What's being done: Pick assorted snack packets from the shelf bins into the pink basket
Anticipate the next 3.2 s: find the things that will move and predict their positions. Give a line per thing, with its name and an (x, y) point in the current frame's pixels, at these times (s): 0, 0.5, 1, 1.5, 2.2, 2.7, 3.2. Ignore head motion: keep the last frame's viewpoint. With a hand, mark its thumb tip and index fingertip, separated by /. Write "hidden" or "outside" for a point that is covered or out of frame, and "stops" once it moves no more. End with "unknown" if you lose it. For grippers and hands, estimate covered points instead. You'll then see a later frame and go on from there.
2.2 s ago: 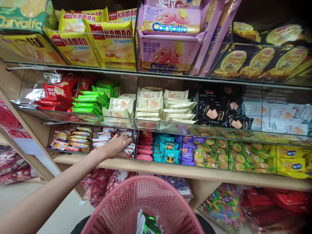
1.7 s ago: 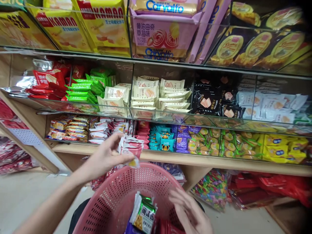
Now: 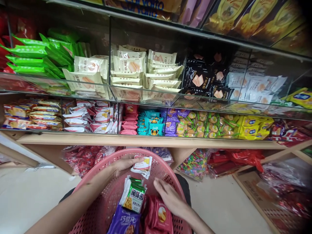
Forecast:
white and red snack packets: (142, 166) (141, 169) (139, 166) (136, 168) (140, 164) (151, 176) (155, 180)
left hand: (146, 159)/(148, 162) (144, 162)/(145, 167) (140, 159)/(142, 163) (138, 161)/(140, 167) (141, 160)/(141, 162) (154, 172)/(154, 172) (158, 175)/(159, 178)
right hand: (155, 181)/(153, 177) (147, 195)/(142, 191) (145, 175)/(142, 181) (138, 175)/(136, 183) (144, 178)/(140, 173) (154, 186)/(152, 178) (157, 188)/(155, 181)

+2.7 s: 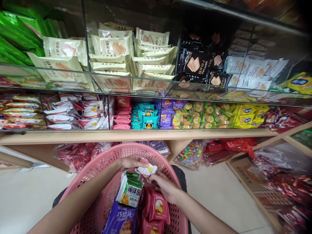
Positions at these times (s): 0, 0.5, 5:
white and red snack packets: (146, 170) (152, 173) (135, 183)
left hand: (149, 166)/(150, 165) (153, 169)/(154, 171) (83, 116)/(85, 114)

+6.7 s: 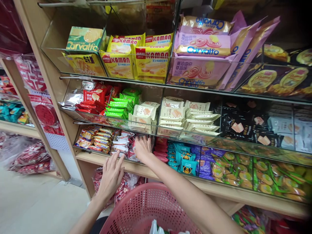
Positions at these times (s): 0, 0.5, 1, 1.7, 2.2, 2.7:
white and red snack packets: hidden (138, 144) (154, 161) outside outside hidden
left hand: (122, 168)/(125, 155) (122, 167)/(125, 155) (124, 168)/(125, 155) (125, 168)/(123, 155) (128, 171)/(128, 157) (121, 171)/(122, 157)
right hand: (136, 147)/(136, 141) (136, 147)/(140, 140) (151, 168)/(156, 161) outside/(183, 232) outside unknown

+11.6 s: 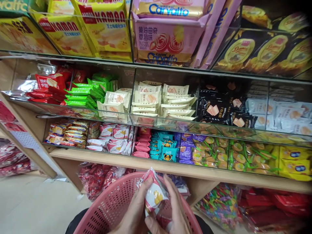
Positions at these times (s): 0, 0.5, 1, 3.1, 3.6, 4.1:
stack of white and red snack packets: (154, 190) (169, 186) (186, 227) hidden (140, 192) (144, 198)
left hand: (154, 177)/(162, 179) (172, 182)/(172, 180) (173, 194)/(173, 195) unknown
right hand: (149, 215)/(165, 178) (174, 192)/(185, 182) (195, 222)/(202, 206) (160, 201)/(168, 219) (144, 208)/(148, 203) (139, 210)/(137, 205)

